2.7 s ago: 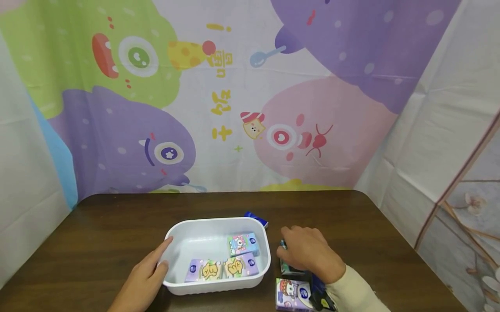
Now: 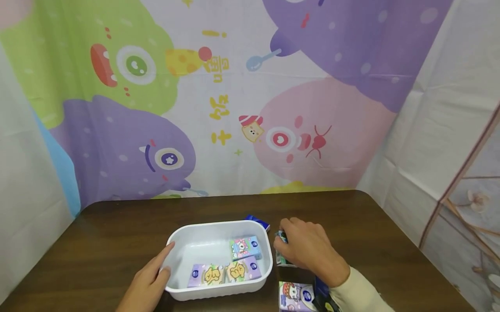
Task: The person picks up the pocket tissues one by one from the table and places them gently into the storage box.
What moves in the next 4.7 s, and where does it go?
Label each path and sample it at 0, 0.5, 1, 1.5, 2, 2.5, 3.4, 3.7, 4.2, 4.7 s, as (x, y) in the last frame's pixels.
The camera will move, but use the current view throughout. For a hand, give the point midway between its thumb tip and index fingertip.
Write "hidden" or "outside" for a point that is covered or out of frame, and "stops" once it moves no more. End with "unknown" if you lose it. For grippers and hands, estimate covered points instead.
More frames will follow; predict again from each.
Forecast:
green and black Face tissue pack: (284, 252) (281, 250) (280, 248) (278, 248) (269, 244) (262, 244) (253, 249) (252, 250) (251, 255) (250, 257)
right hand: (276, 231) (274, 230) (273, 229) (270, 227) (263, 226) (256, 226) (248, 232) (248, 232) (245, 236) (245, 238)

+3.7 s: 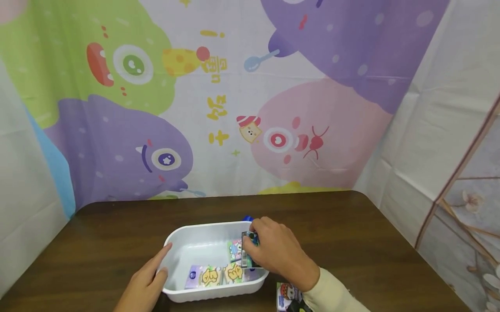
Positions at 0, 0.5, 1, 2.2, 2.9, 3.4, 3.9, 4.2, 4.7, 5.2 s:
right hand: (246, 233) (244, 237) (243, 239) (245, 238) (247, 237) (251, 235) (258, 233) (261, 230) (264, 228) (266, 228)

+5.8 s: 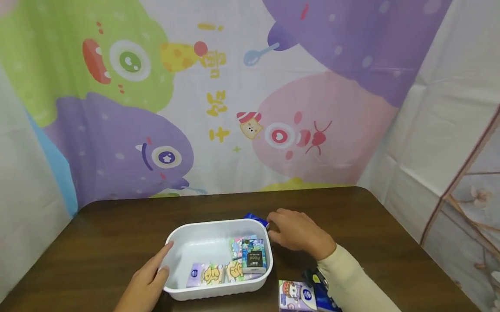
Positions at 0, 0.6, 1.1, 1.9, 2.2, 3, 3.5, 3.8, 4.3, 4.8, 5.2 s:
dark blue tissue pack: (257, 220) (257, 220) (257, 220) (267, 227) (269, 227) (269, 229) (274, 237) (274, 237) (273, 238) (274, 239) (276, 243)
right hand: (265, 224) (260, 222) (257, 225) (264, 231) (264, 230) (263, 233) (269, 234) (269, 235) (266, 233) (267, 236) (269, 238)

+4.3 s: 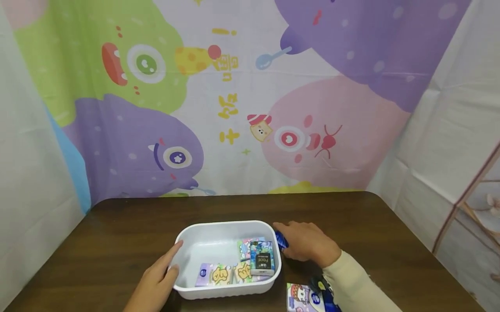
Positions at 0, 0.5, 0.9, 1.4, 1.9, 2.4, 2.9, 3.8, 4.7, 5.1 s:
right hand: (274, 235) (275, 238) (277, 240) (280, 239) (281, 235) (280, 234) (280, 232) (280, 228) (278, 224) (276, 222)

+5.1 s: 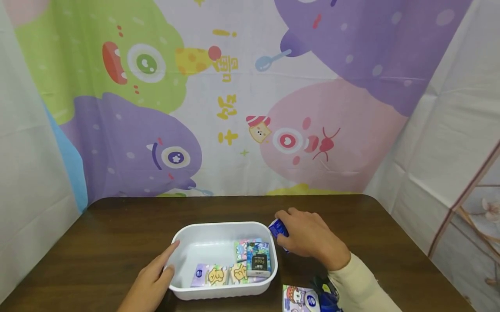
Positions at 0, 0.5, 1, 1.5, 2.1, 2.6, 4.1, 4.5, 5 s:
dark blue tissue pack: (280, 233) (277, 230) (270, 230) (264, 232) (255, 237) (247, 242) (231, 264) (230, 271) (231, 273)
right hand: (274, 223) (269, 220) (262, 220) (255, 223) (246, 229) (239, 235) (225, 257) (226, 261) (234, 256)

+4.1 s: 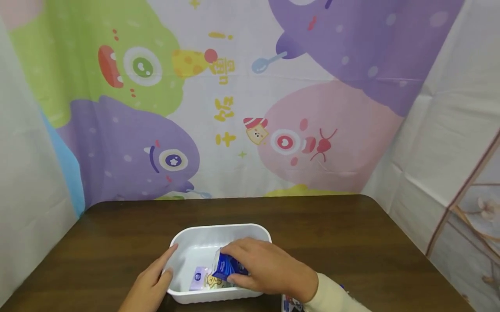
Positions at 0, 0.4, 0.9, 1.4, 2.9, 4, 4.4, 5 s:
purple tissue pack with red-hatted cartoon: (291, 303) (291, 303) (291, 303) (291, 303) (291, 303) (291, 303) (280, 299) (280, 299)
right hand: (224, 260) (224, 264) (232, 259) (250, 247) (273, 268) (275, 289) (280, 292) (288, 290)

